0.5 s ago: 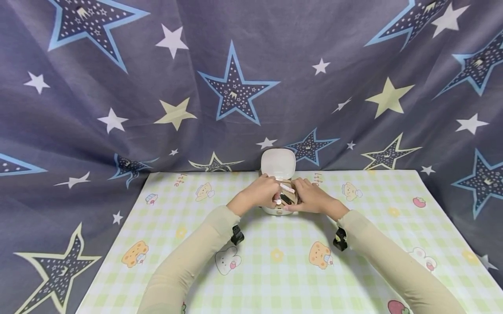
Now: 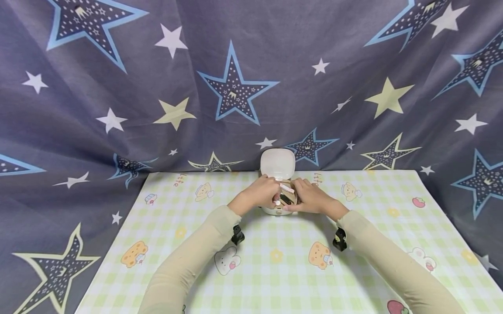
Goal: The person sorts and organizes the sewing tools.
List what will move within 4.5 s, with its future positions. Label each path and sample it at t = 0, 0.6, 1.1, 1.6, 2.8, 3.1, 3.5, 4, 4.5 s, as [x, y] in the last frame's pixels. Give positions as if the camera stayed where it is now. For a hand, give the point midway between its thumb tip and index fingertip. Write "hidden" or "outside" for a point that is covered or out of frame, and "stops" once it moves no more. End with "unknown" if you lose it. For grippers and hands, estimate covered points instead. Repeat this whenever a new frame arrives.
left hand: [266, 202] [265, 203] [265, 203] [268, 200] [252, 166] stops
right hand: [280, 196] [280, 196] [280, 195] [279, 196] [290, 164] stops

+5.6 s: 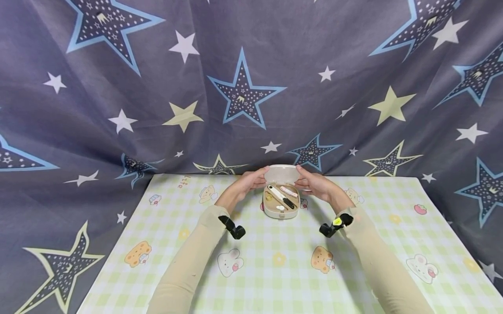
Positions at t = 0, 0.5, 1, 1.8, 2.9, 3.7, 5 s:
left hand: [261, 171] [264, 177] [265, 176] [268, 185] [267, 193] unknown
right hand: [291, 173] [291, 175] [290, 177] [285, 185] [284, 193] [284, 196] [285, 198]

